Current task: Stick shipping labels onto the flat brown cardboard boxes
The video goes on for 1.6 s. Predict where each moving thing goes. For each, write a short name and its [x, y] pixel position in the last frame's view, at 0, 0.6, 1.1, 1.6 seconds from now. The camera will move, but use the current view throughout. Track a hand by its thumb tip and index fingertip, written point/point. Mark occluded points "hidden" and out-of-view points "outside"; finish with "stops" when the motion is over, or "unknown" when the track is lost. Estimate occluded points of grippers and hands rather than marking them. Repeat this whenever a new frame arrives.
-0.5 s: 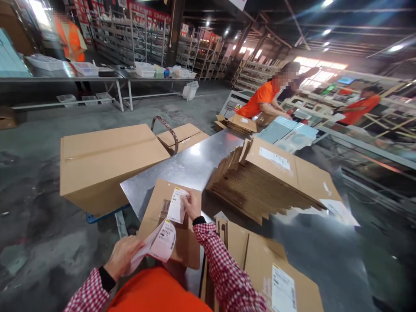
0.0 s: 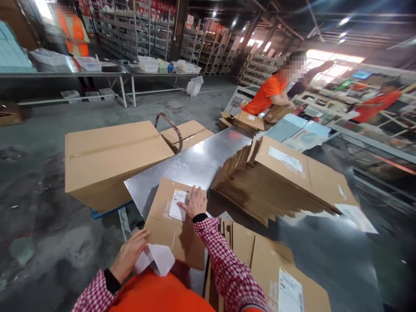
flat brown cardboard box: [177, 223] [174, 223] [267, 284] outside
strip of white shipping labels: [155, 258] [149, 257] [156, 273] [135, 268]
single white shipping label: [179, 205] [178, 205] [264, 260] [277, 307]
left hand: [144, 243]/[150, 240] [143, 244]/[146, 244] [149, 260]/[157, 257] [120, 259]/[123, 231]
right hand: [177, 203]/[188, 189] [199, 220]/[199, 214] [285, 270]/[288, 258] [144, 287]/[138, 277]

